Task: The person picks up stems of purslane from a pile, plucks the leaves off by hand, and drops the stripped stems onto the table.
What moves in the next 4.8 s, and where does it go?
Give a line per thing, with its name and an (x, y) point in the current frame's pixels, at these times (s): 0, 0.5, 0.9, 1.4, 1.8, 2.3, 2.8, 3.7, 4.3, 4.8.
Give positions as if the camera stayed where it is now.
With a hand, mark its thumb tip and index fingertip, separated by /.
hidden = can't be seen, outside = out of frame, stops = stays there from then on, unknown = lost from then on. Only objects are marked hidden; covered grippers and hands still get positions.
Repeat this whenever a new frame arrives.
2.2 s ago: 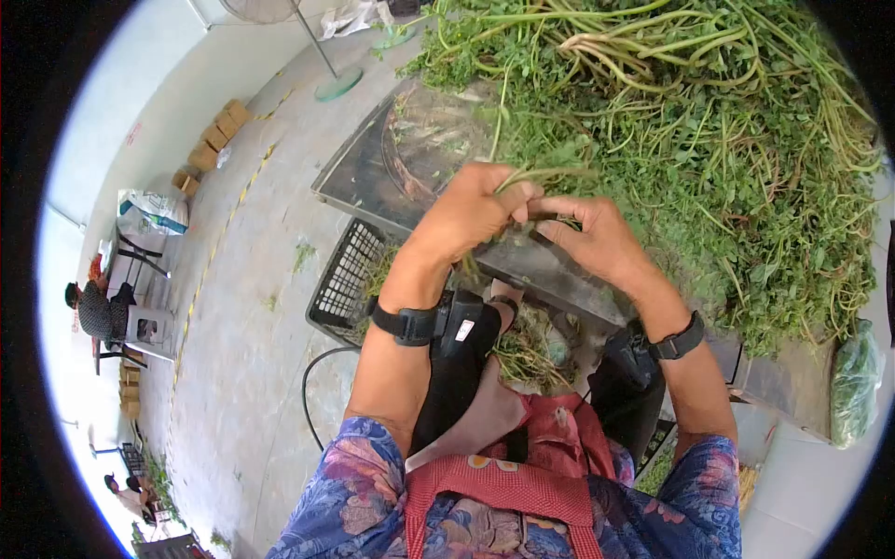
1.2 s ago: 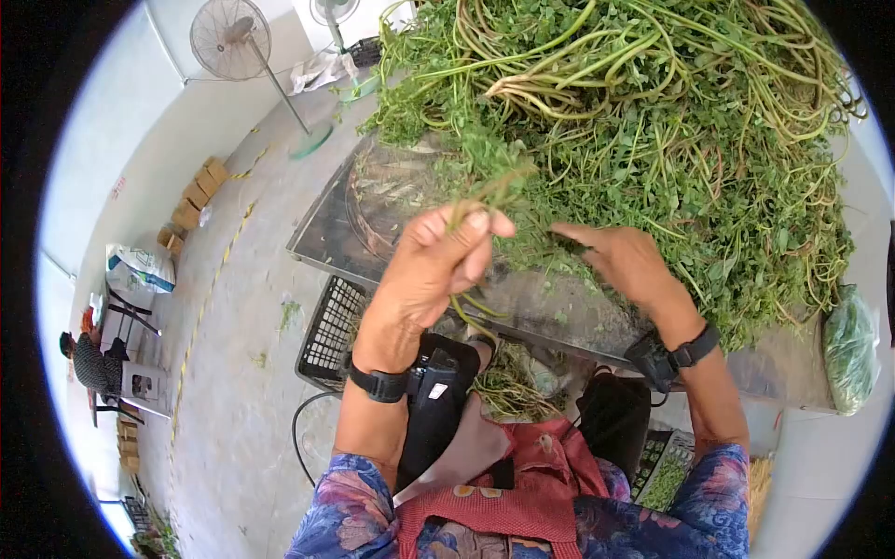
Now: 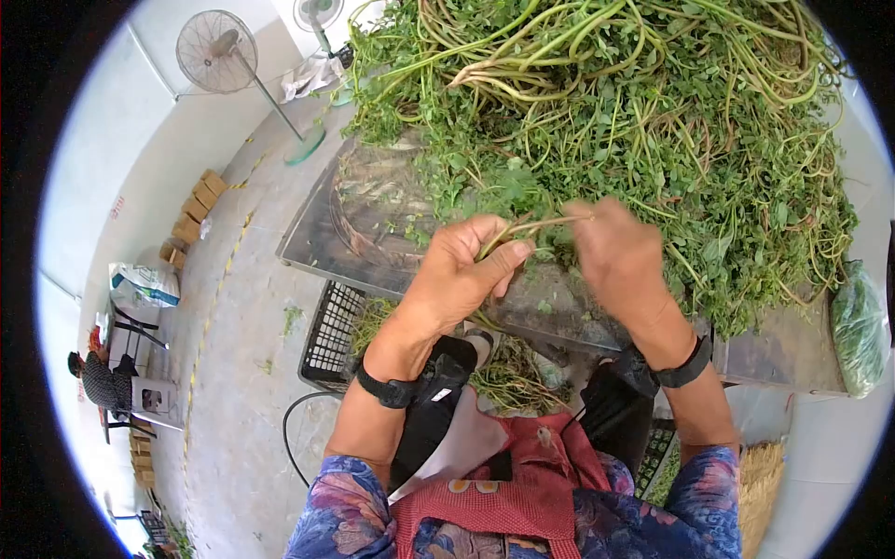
bunch of purslane stems: (489, 247) (483, 237) (496, 250) (484, 237) (498, 244) (475, 231) (492, 239) (490, 251) stops
handful of purslane leaves: hidden (605, 234) (601, 237) (597, 241) (613, 228) (632, 214) hidden hidden hidden (602, 242)
left hand: (530, 248)/(533, 248) (518, 232)/(535, 213) (542, 251)/(532, 192) (506, 225)/(517, 226) (526, 241)/(531, 249) (499, 206)/(518, 227) (515, 229)/(528, 248) (522, 242)/(531, 237) (529, 249)/(535, 252) (523, 238)/(533, 246)
right hand: (580, 221)/(581, 212) (588, 201)/(575, 202) (534, 249)/(522, 229) (594, 190)/(579, 201) (542, 234)/(533, 232) (630, 166)/(617, 165) (563, 220)/(564, 209) (609, 185)/(603, 175) (625, 172)/(614, 169) (577, 195)/(568, 204)

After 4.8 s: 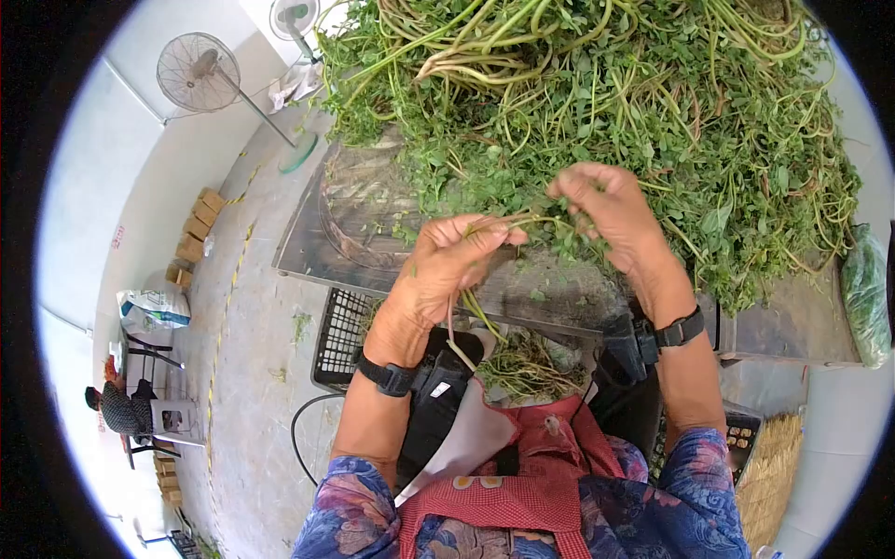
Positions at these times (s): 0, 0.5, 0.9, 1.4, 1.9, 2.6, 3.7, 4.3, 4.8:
bunch of purslane stems: (473, 249) (473, 245) (463, 229) (453, 229) (451, 230) (399, 246) (426, 238) (456, 248) (443, 238)
leafy purslane stem: hidden hidden hidden hidden hidden hidden (570, 135) (528, 229) (477, 200)
handful of purslane leaves: (587, 224) (607, 215) (561, 256) (530, 252) (603, 173) (660, 131) (693, 220) (584, 297) (572, 267)
left hand: (501, 228)/(514, 235) (496, 219)/(516, 226) (476, 194)/(499, 197) (459, 190)/(479, 197) (471, 195)/(494, 211) (413, 191)/(435, 211) (417, 179)/(452, 214) (480, 200)/(514, 223) (480, 208)/(493, 202)
right hand: (555, 176)/(548, 187) (593, 153)/(580, 168) (519, 219)/(516, 227) (489, 259)/(502, 256) (558, 167)/(562, 152) (653, 91)/(648, 94) (699, 149)/(680, 154) (577, 230)/(570, 223) (545, 218)/(530, 203)

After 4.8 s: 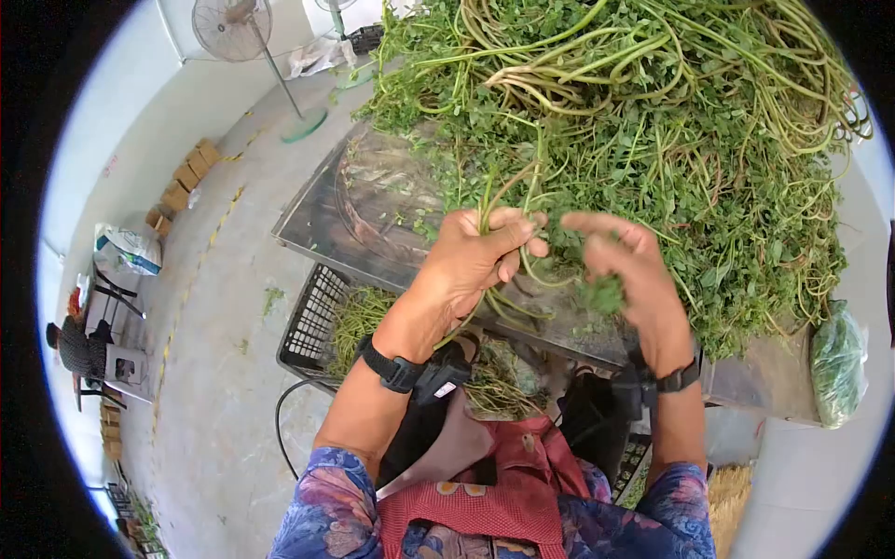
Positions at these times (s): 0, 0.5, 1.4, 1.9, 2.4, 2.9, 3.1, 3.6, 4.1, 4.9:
bunch of purslane stems: (487, 245) (498, 243) (510, 248) (490, 242) (499, 249) (491, 249) (497, 255) (489, 249) (495, 253) (502, 249)
leafy purslane stem: (529, 217) (541, 218) (534, 238) (537, 217) (543, 233) (522, 241) (526, 244) (512, 241) (516, 244) (523, 241)
handful of purslane leaves: (603, 295) (591, 273) (573, 239) (607, 243) (608, 218) hidden hidden hidden hidden (638, 236)
left hand: (532, 224)/(540, 221) (546, 231)/(547, 229) (545, 225)/(550, 223) (528, 225)/(539, 235) (537, 231)/(548, 243) (518, 204)/(542, 241) (537, 221)/(549, 249) (527, 221)/(539, 237) (538, 228)/(541, 235) (540, 223)/(543, 230)
right hand: (590, 248)/(575, 230) (551, 218)/(556, 218) (539, 243)/(546, 248) (599, 198)/(590, 189) (581, 213)/(576, 202) (568, 238)/(566, 227) (562, 245)/(561, 231) (594, 201)/(591, 195) (574, 224)/(578, 215) (640, 182)/(631, 189)

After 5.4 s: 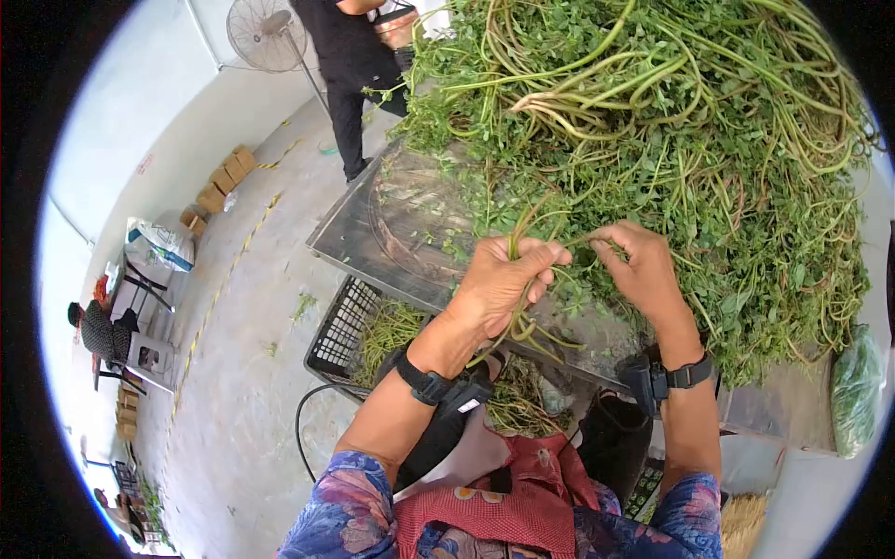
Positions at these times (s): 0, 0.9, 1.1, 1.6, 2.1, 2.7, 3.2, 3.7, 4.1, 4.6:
bunch of purslane stems: (517, 268) (515, 268) (515, 267) (520, 270) (531, 280) (525, 282) (522, 282) (520, 281) (520, 279) (527, 278)
leafy purslane stem: (543, 263) (538, 269) (533, 268) (550, 268) (558, 288) (541, 279) (536, 278) (534, 276) (529, 280) (537, 290)
handful of purslane leaves: hidden hidden (596, 273) (617, 259) (616, 260) (615, 261) (624, 261) (633, 262) (640, 263) (568, 311)
left hand: (558, 249)/(565, 258) (551, 237)/(558, 244) (552, 240)/(557, 247) (560, 249)/(570, 259) (573, 265)/(578, 280) (565, 257)/(571, 268) (560, 254)/(566, 265) (562, 246)/(564, 265) (556, 243)/(560, 265) (558, 241)/(563, 258)
right hand: (599, 247)/(598, 237) (574, 270)/(570, 267) (567, 282)/(569, 278) (617, 225)/(605, 217) (583, 263)/(583, 258) (594, 249)/(582, 247) (606, 240)/(599, 241) (578, 271)/(577, 260) (644, 215)/(633, 222) (531, 327)/(548, 301)

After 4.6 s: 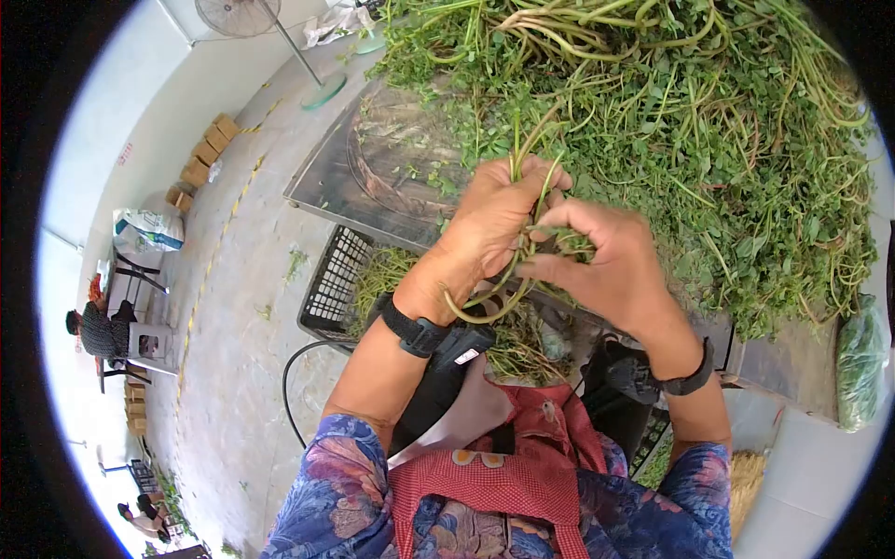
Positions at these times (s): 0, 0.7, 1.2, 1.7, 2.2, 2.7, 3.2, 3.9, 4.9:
bunch of purslane stems: (523, 207) (519, 216) (525, 226) (529, 234) (414, 188) (376, 188) (409, 188) (396, 186) hidden
leafy purslane stem: (536, 221) (524, 232) (516, 257) (518, 265) (408, 219) (374, 213) (410, 215) hidden hidden
handful of purslane leaves: (573, 245) (661, 187) (662, 201) (663, 213) hidden hidden hidden hidden hidden
left hand: (558, 166)/(564, 185) (569, 188)/(580, 210) (584, 210)/(590, 236) (586, 205)/(589, 236) (443, 127)/(475, 163) (393, 119)/(422, 142) (415, 119)/(447, 139) (408, 119)/(400, 156) unknown
right hand: (530, 263)/(549, 232) (631, 175)/(632, 155) (610, 202)/(606, 179) (636, 191)/(643, 185) (566, 118)/(581, 121) (629, 139)/(638, 137) (662, 166)/(667, 156) (494, 155)/(510, 150) (540, 146)/(554, 144)

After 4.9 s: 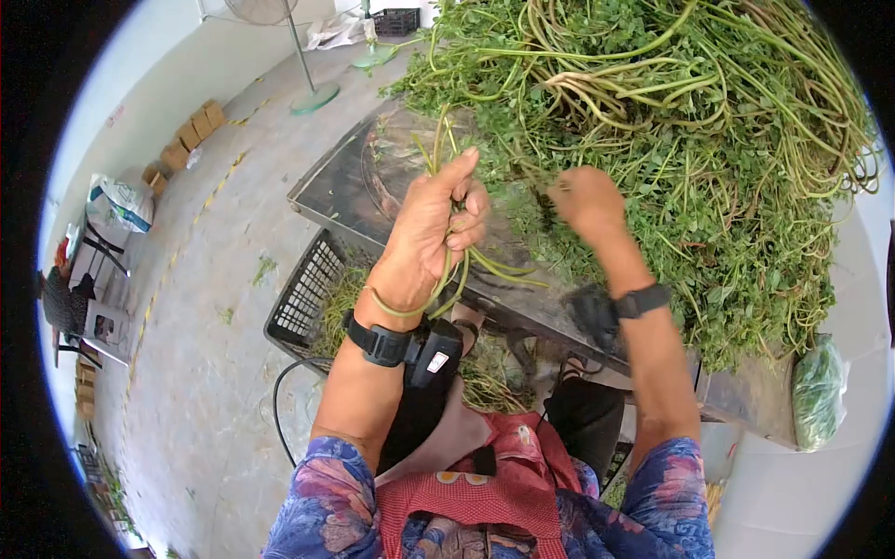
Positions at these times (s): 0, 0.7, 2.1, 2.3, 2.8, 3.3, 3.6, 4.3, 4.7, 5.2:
bunch of purslane stems: hidden (475, 223) (488, 225) (466, 213) (554, 266) (550, 262) (560, 273) (564, 278) stops
long leafy purslane stem: (538, 189) (688, 210) (540, 164) (534, 159) (592, 238) (606, 206) (617, 244) (618, 250) (622, 248) (629, 248)
handful of purslane leaves: hidden hidden (661, 272) (649, 273) (617, 277) (635, 288) (631, 288) (630, 288) (638, 285) (624, 292)
right hand: (554, 194)/(564, 194) (755, 264)/(747, 262) (681, 224)/(674, 222) (619, 247)/(619, 243) (587, 271)/(594, 271) (649, 253)/(635, 249) (645, 251)/(628, 232) (635, 254)/(635, 246) (662, 252)/(650, 242) (629, 247)/(626, 241)

